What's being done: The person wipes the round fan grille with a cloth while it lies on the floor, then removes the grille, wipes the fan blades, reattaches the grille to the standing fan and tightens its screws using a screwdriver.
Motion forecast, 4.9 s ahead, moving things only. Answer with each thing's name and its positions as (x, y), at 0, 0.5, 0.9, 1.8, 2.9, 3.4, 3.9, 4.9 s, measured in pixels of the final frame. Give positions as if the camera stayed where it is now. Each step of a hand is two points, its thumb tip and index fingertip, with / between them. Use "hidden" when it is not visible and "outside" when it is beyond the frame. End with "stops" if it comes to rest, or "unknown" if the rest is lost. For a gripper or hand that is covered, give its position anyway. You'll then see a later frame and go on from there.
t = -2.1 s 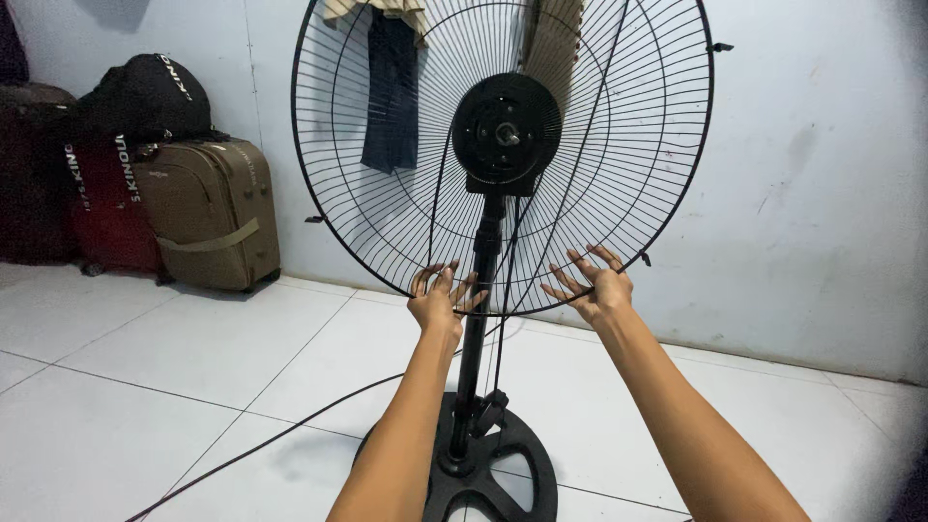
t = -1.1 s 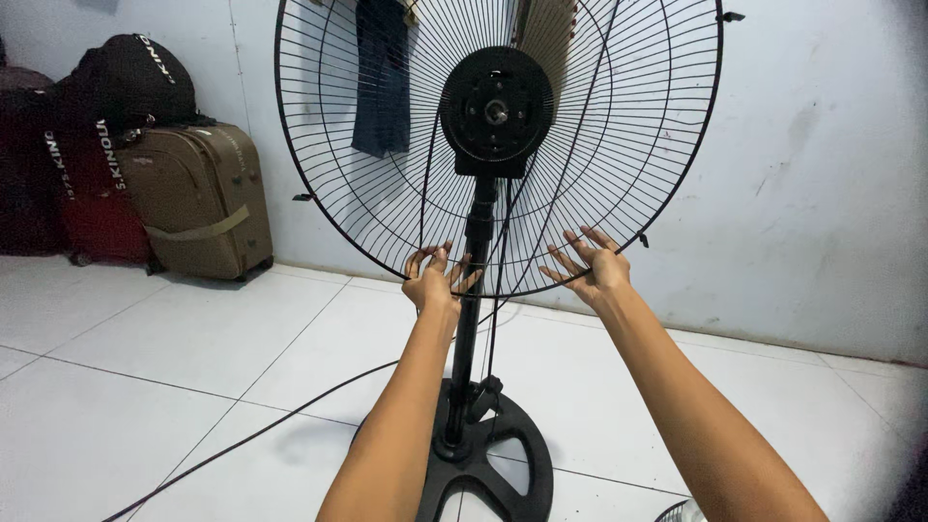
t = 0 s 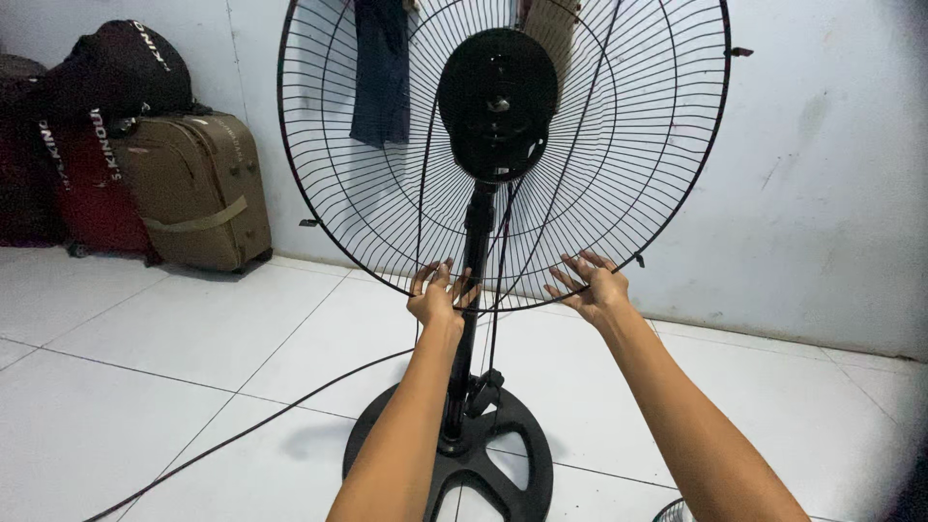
black round wire fan grille with rim clips: (497, 126) (497, 129) (483, 258) stops
screwdriver with clear purple and red handle: hidden hidden outside outside outside outside outside (574, 511)
left hand: (444, 265)/(437, 265) (445, 273)/(440, 273) (491, 314)/(487, 310) (560, 479)/(561, 490) outside outside outside (551, 462)/(555, 465)
right hand: (584, 265)/(583, 254) (585, 267)/(586, 264) (591, 268)/(581, 267) (584, 478)/(570, 468) outside outside outside (575, 516)/(569, 514)

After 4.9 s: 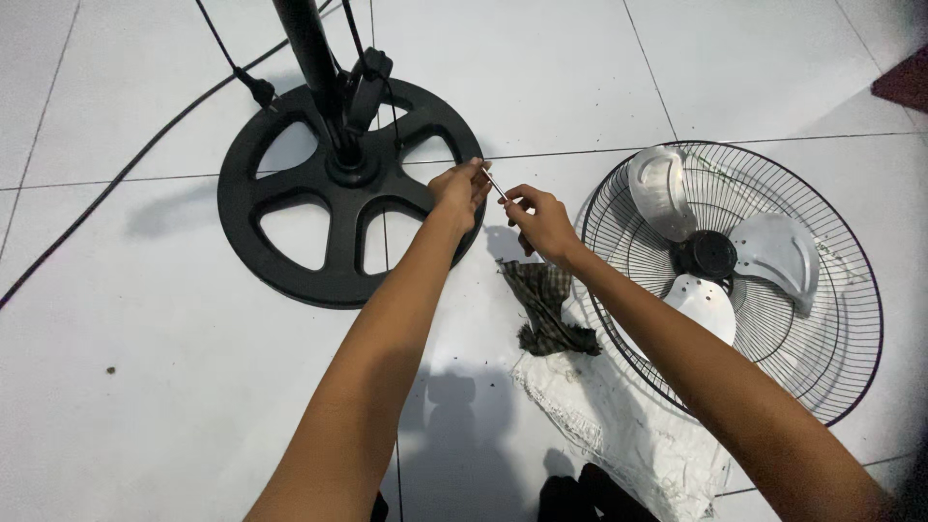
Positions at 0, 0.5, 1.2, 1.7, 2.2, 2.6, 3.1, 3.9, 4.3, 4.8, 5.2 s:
screwdriver with clear purple and red handle: (509, 207) (508, 202) (507, 154) outside outside hidden hidden hidden hidden hidden hidden
small metal screw: (483, 170) (479, 164) (461, 55) outside outside hidden hidden hidden hidden hidden hidden
left hand: (478, 156)/(483, 157) (477, 157)/(484, 161) (407, 34)/(440, 33) outside outside outside outside outside outside outside outside
right hand: (509, 206)/(503, 205) (507, 198)/(501, 199) (505, 127)/(485, 124) outside outside outside unknown

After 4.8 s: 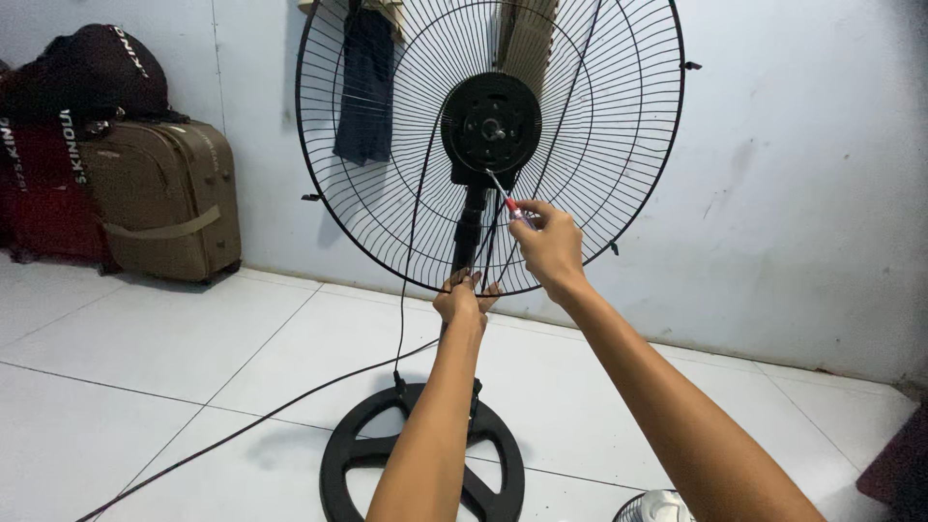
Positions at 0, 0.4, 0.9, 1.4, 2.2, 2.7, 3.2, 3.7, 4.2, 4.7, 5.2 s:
screwdriver with clear purple and red handle: (515, 212) (517, 211) (513, 211) (514, 210) (515, 205) (506, 203) stops
right hand: (515, 223)/(514, 206) (518, 224)/(518, 206) (513, 223)/(514, 205) (515, 221)/(516, 204) (513, 214)/(520, 201) (513, 203)/(508, 209) (516, 199)/(520, 201) (527, 193)/(510, 197) (513, 209)/(523, 208) (517, 197)/(504, 210) (512, 214)/(524, 215)

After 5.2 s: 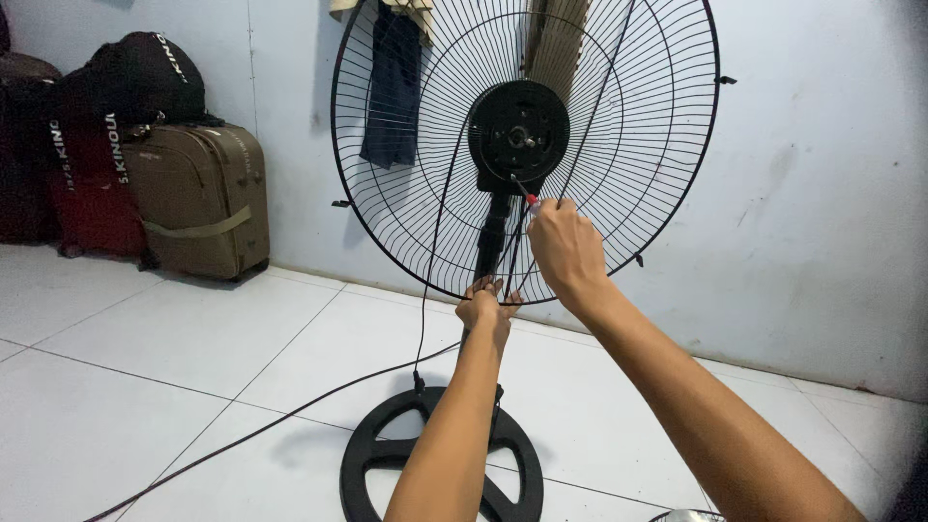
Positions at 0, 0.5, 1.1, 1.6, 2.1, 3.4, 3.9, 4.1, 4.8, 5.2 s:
left hand: (488, 287)/(491, 280) (489, 289)/(491, 282) (483, 290)/(484, 282) (491, 295)/(493, 286) (489, 293)/(491, 286) (497, 279)/(480, 269) (486, 280)/(475, 268) (486, 279)/(480, 272) (480, 279)/(476, 277) (494, 282)/(499, 289)
right hand: (537, 219)/(549, 221) (541, 200)/(525, 217) (539, 215)/(547, 224) (547, 203)/(533, 217) (518, 227)/(529, 235) (541, 231)/(545, 236) (540, 223)/(550, 243) (541, 223)/(548, 244) (540, 216)/(541, 237) (533, 216)/(536, 238)

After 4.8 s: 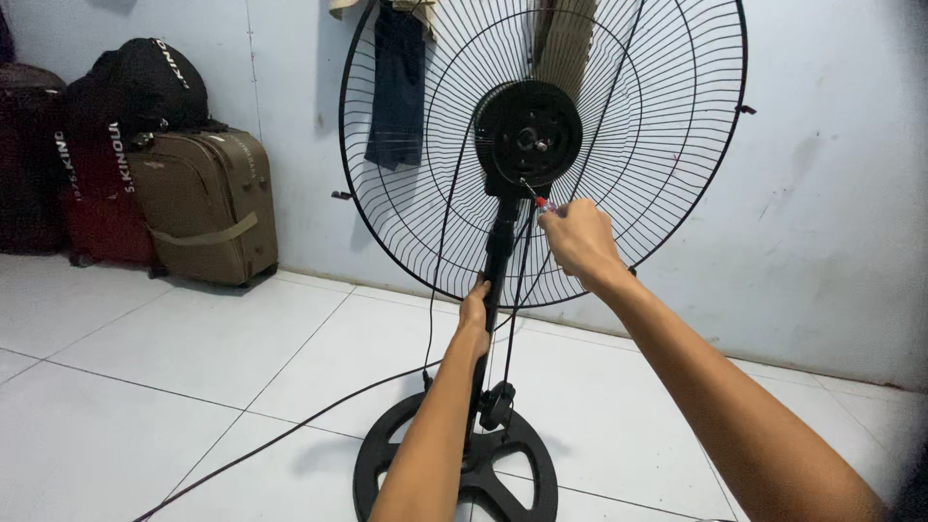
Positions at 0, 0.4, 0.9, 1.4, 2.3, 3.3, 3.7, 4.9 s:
left hand: (486, 280)/(482, 277) (500, 282)/(505, 289) (515, 301)/(504, 288) (510, 297)/(499, 288) (510, 296)/(494, 287) (516, 294)/(498, 285) (512, 295)/(494, 284) (520, 296)/(505, 284)
right hand: (545, 215)/(546, 236) (538, 215)/(542, 238) (540, 219)/(541, 245) (545, 216)/(547, 236) (538, 207)/(549, 226) (547, 192)/(537, 211) (551, 210)/(567, 212) (547, 207)/(559, 215)

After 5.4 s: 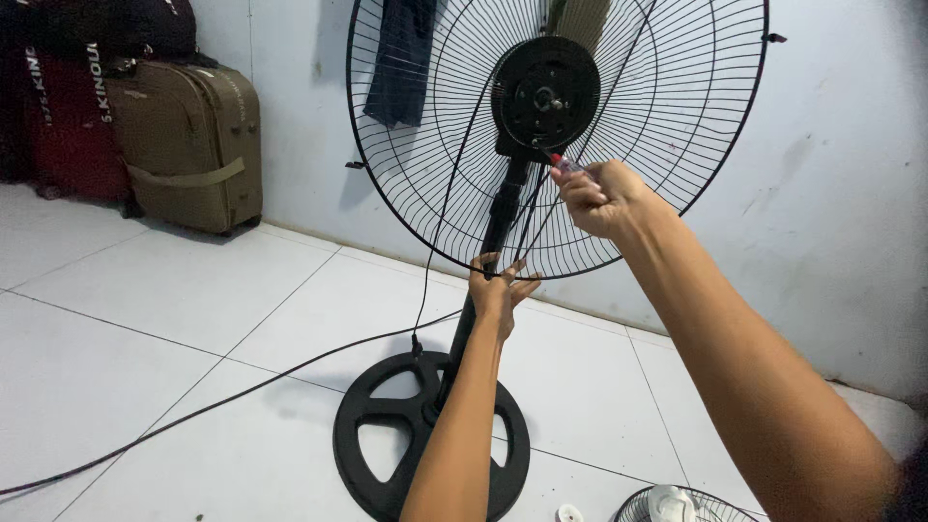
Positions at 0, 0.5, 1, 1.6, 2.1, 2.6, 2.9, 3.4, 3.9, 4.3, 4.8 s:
screwdriver with clear purple and red handle: (560, 164) (554, 164) (554, 163) (550, 168) (538, 160) (553, 160) (547, 163) (540, 170) stops
right hand: (580, 170)/(560, 171) (564, 182)/(574, 182) (568, 162)/(554, 179) (556, 184)/(571, 179) (534, 162)/(546, 183) (572, 158)/(556, 165) (551, 170)/(558, 185) (536, 185)/(557, 194) (553, 163)/(543, 194) (546, 190)/(566, 194) (543, 190)/(557, 195)

